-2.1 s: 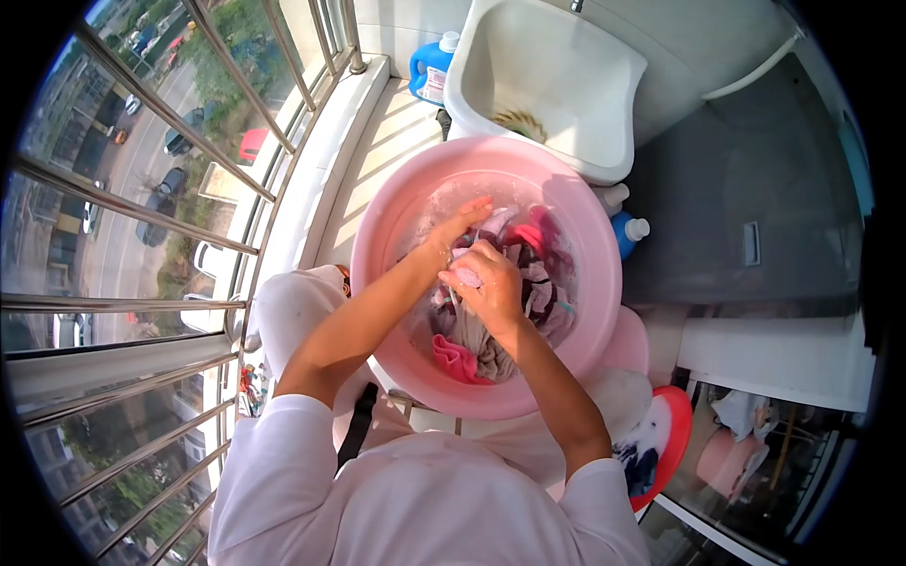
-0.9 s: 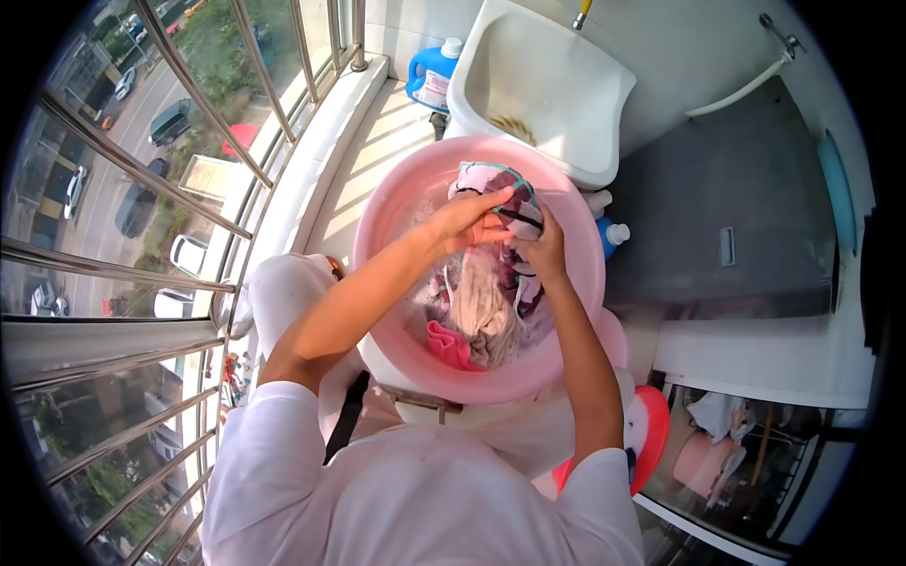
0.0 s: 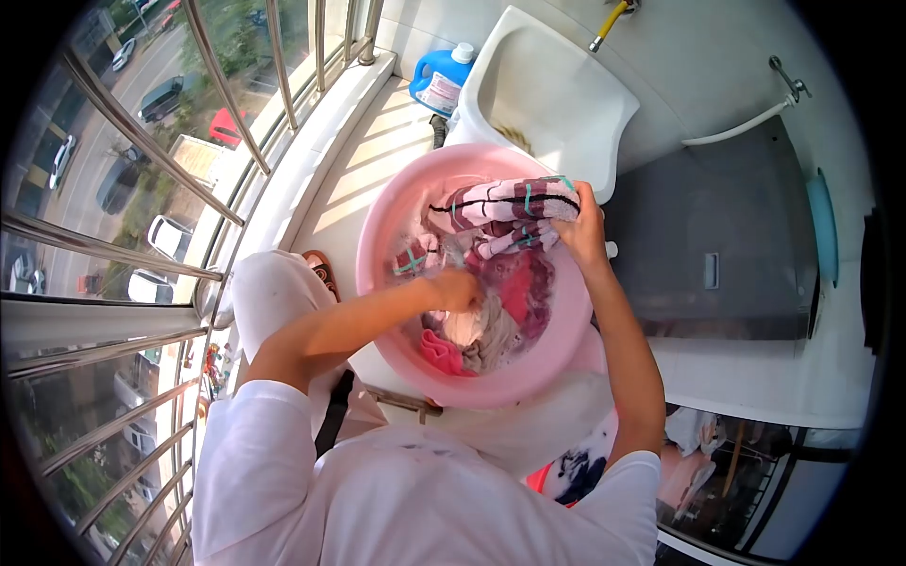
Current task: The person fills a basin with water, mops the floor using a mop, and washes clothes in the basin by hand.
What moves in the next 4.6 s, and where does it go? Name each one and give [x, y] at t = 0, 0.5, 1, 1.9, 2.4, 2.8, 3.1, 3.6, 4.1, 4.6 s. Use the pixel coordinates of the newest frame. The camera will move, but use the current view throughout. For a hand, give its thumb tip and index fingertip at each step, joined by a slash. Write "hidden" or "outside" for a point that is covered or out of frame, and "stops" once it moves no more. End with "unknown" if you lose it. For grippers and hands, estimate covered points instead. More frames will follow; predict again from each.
pink and maroon plaid towel: [507, 212] [502, 225] [562, 242] [537, 261] [526, 263] [522, 249] [525, 264] [528, 252] [539, 271] [530, 269]
left hand: [475, 311]/[473, 304] [503, 311]/[505, 302] [478, 221]/[526, 221] [546, 233]/[569, 223] [554, 259]/[543, 260] [527, 250]/[529, 255] [520, 262]/[532, 259] [511, 214]/[507, 210] [549, 274]/[550, 260] [539, 263]/[547, 245]
right hand: [553, 215]/[566, 186] [529, 227]/[535, 210] [611, 268]/[630, 244] [566, 261]/[541, 239] [544, 208]/[535, 203] [573, 221]/[557, 194] [570, 241]/[552, 216] [570, 240]/[568, 243] [541, 248]/[524, 243] [551, 241]/[530, 236]

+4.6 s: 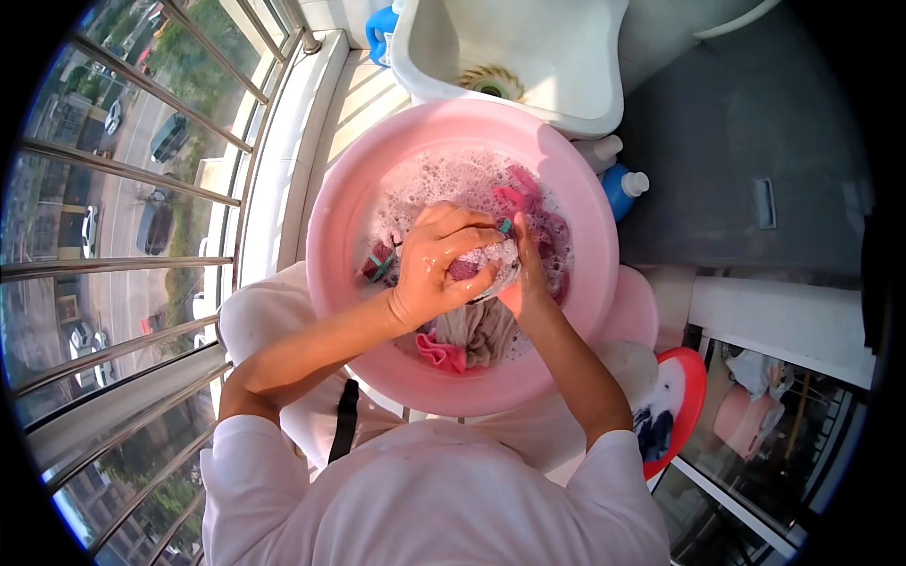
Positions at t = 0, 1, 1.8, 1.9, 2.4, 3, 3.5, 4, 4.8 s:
pink and maroon plaid towel: [488, 266] [464, 300] hidden hidden hidden hidden hidden hidden hidden
purple-pink cloth: [551, 243] [551, 243] [551, 243] [543, 242] [552, 252] [571, 236] [492, 216] [482, 204] [496, 243]
bright coral-pink cloth: [512, 198] [512, 198] [512, 198] [512, 198] [512, 198] [512, 198] [512, 198] [512, 198] [452, 329]
left hand: [489, 264]/[493, 238] [482, 378]/[492, 359] [524, 247]/[527, 205] [520, 244]/[518, 222] [542, 290]/[558, 264] [520, 295]/[533, 237] [432, 179]/[427, 169] [464, 192]/[441, 183] [472, 367]/[476, 355]
right hand: [522, 214]/[492, 214] [450, 285]/[462, 290] [661, 322]/[663, 326] [676, 309]/[678, 308] [549, 285]/[551, 239] [614, 246]/[608, 202] [517, 228]/[519, 215] [481, 231]/[495, 197] [501, 239]/[521, 193]

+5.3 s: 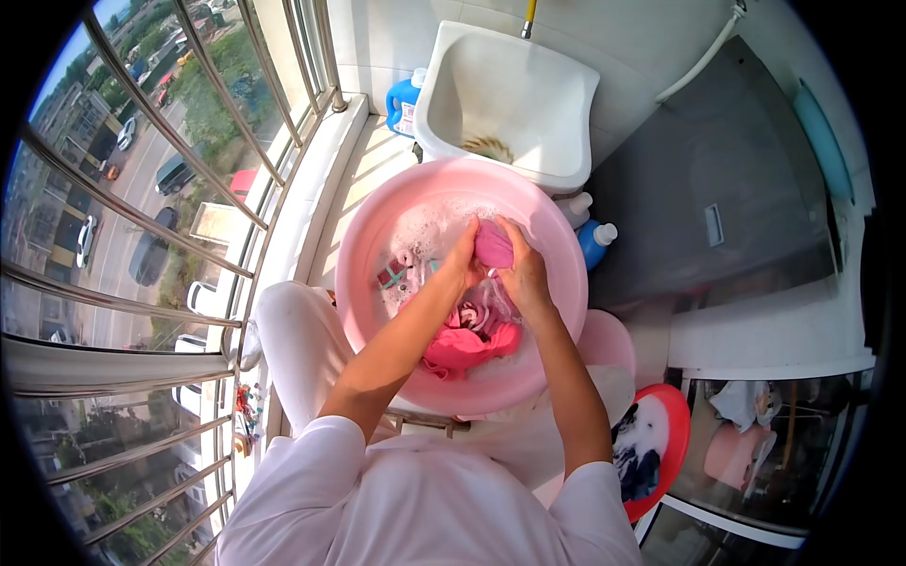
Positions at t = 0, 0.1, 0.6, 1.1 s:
purple-pink cloth: [493, 249] [486, 266] [496, 268] [505, 248]
left hand: [480, 213]/[499, 229] [481, 212]/[499, 229] [490, 236]/[492, 239] [480, 214]/[455, 198]
right hand: [499, 257]/[502, 221] [488, 280]/[487, 245] [505, 237]/[514, 242] [520, 247]/[525, 233]

